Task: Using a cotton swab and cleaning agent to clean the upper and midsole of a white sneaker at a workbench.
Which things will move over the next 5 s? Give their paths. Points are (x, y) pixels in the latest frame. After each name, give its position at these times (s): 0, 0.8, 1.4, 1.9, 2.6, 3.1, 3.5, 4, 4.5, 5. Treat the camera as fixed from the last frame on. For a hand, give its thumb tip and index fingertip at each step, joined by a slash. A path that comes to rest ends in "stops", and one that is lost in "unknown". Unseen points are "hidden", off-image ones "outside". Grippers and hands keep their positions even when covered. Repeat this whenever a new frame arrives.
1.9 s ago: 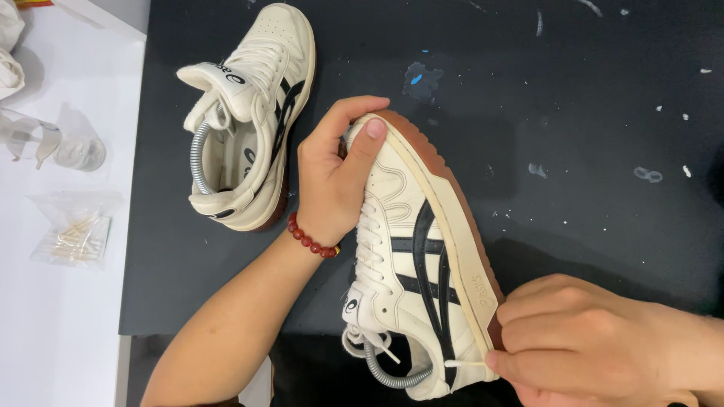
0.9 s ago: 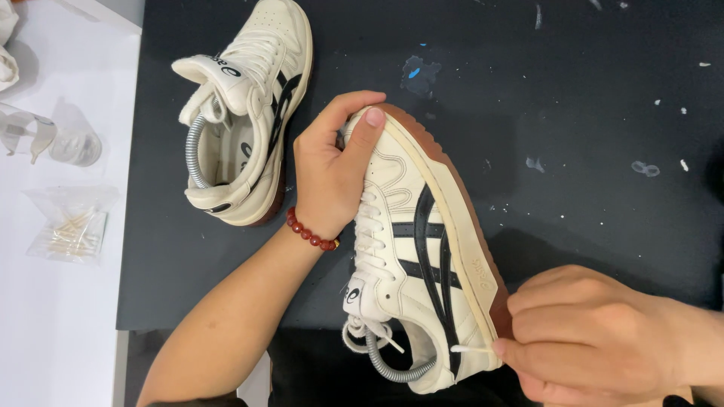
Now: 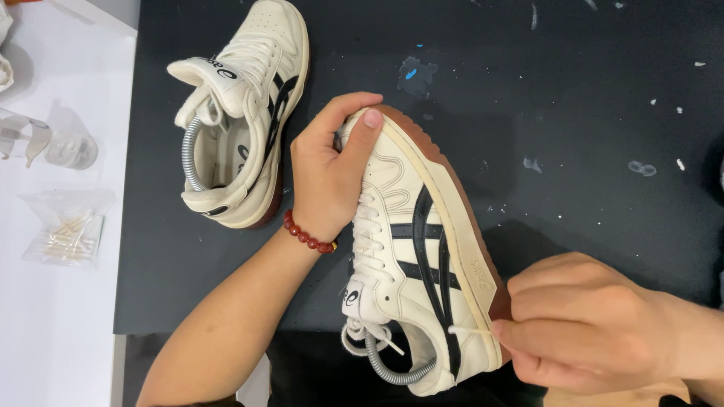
white sneaker with black stripes: (416, 248) (418, 248) (417, 248) (416, 246) (418, 247) (418, 245) (418, 243) (432, 251) (415, 261) (412, 255)
cotton swab: (490, 332) (488, 338) (488, 348) (488, 367) (486, 365) (482, 366) (486, 319) (552, 199) (455, 229) (449, 233)
right hand: (500, 345)/(522, 341) (492, 344)/(501, 336) (495, 350)/(511, 347) (503, 381)/(523, 366) (514, 395)/(492, 362) (510, 394)/(490, 359) (497, 325)/(491, 308) (558, 202)/(553, 208) (468, 235)/(458, 224) (466, 229)/(450, 218)

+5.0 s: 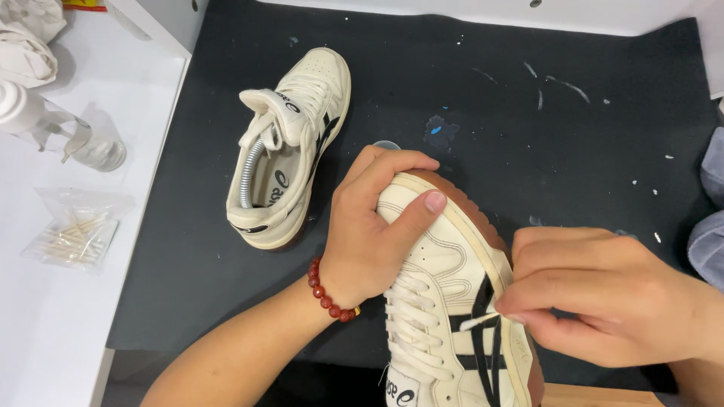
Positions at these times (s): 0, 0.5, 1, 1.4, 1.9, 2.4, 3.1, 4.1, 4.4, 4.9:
cotton swab: (498, 313) (498, 314) (499, 311) (489, 310) (490, 317) (493, 323) (495, 325) (513, 325) (514, 321) (512, 337)
right hand: (514, 310)/(502, 299) (518, 318)/(508, 305) (520, 316)/(511, 304) (514, 321)/(501, 302) (514, 326)/(506, 306) (510, 333)/(505, 314) (511, 337)/(505, 313) (531, 370)/(530, 322) stops

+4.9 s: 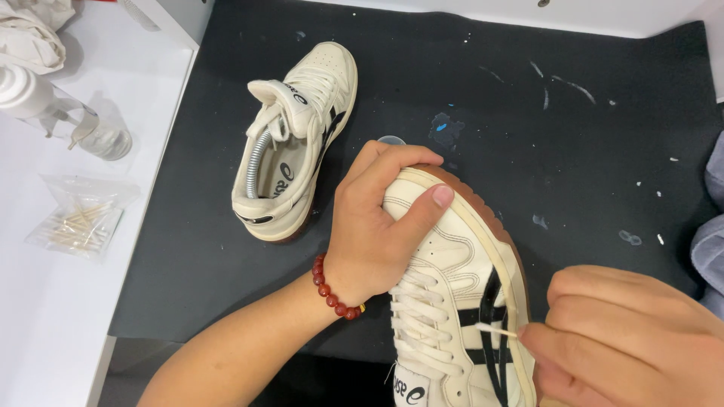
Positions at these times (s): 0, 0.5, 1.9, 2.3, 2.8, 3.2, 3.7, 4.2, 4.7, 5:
cotton swab: (517, 335) (515, 317) (525, 299) (522, 300) (524, 300) (527, 306) (524, 307) (522, 310) (536, 308) (529, 307)
right hand: (530, 365)/(535, 316) (525, 346)/(530, 309) (541, 303)/(531, 293) (548, 308)/(536, 298) (546, 307)/(536, 300) (549, 315)/(543, 304) (542, 321)/(537, 303) (543, 330)/(535, 306) (554, 324)/(550, 303) (548, 321)/(547, 301)

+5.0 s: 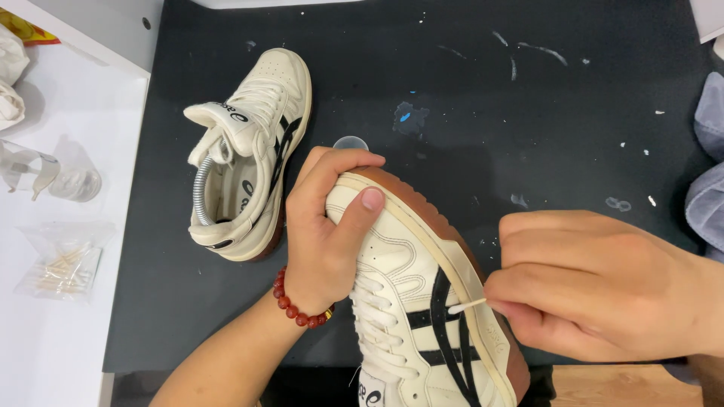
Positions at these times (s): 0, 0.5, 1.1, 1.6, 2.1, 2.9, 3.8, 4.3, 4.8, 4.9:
cotton swab: (485, 300) (487, 295) (488, 296) (495, 298) (463, 332) (464, 332) (467, 342) (455, 333) (452, 332) (459, 342)
right hand: (507, 311)/(500, 292) (503, 305)/(503, 291) (508, 302)/(504, 289) (512, 305)/(511, 292) (481, 339)/(474, 331) (485, 351)/(472, 331) (482, 358)/(473, 336) (479, 354)/(464, 329) (474, 350)/(458, 324) (475, 358)/(460, 330)

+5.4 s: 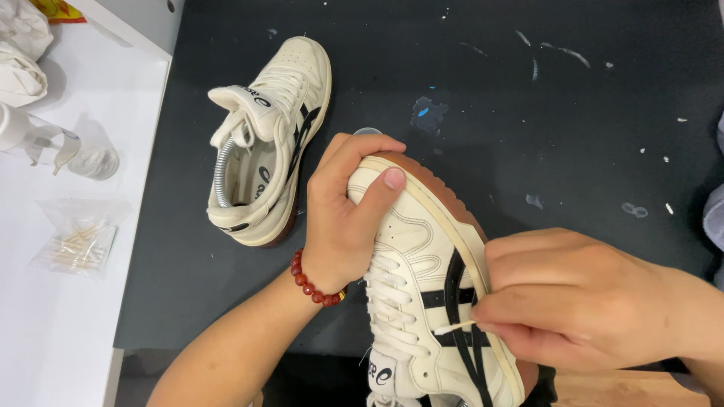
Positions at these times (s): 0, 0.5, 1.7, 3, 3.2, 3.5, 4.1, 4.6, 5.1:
cotton swab: (473, 321) (487, 331) (493, 344) (496, 321) (499, 337) (490, 334) (502, 344) (509, 337) (508, 332)
right hand: (493, 336)/(479, 315) (506, 354)/(495, 327) (513, 373)/(496, 339) (514, 341)/(513, 323) (510, 355)/(512, 336) (498, 347)/(510, 330) (489, 365)/(498, 347) (496, 356)/(482, 331) (500, 356)/(485, 335)

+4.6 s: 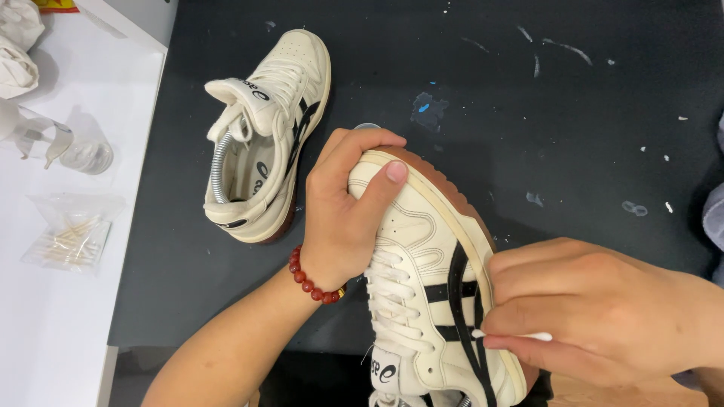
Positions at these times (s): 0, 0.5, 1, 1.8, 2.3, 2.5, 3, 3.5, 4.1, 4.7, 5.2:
white sneaker with black stripes: (445, 305) (442, 304) (442, 303) (437, 302) (437, 301) (437, 301) (437, 302) (436, 301) (440, 301) (425, 321) (438, 321)
cotton swab: (511, 335) (508, 330) (509, 332) (528, 330) (526, 334) (528, 339) (527, 339) (527, 336) (617, 320) (501, 230) (500, 252)
left hand: (401, 166)/(399, 143) (401, 164)/(399, 144) (399, 166)/(399, 146) (395, 165)/(398, 146) (394, 163)/(397, 146) (393, 163)/(397, 146) (392, 163)/(396, 146) (393, 163)/(396, 146) (368, 161)/(394, 145) (374, 183)/(399, 157) (411, 223)/(398, 158)
right hand: (498, 354)/(484, 328) (502, 354)/(487, 333) (506, 355)/(489, 335) (507, 352)/(498, 343) (510, 354)/(500, 347) (507, 353)/(502, 347) (508, 351)/(497, 342) (508, 349)/(501, 341) (546, 295)/(543, 289) (515, 209)/(543, 209) (656, 196)/(684, 174)

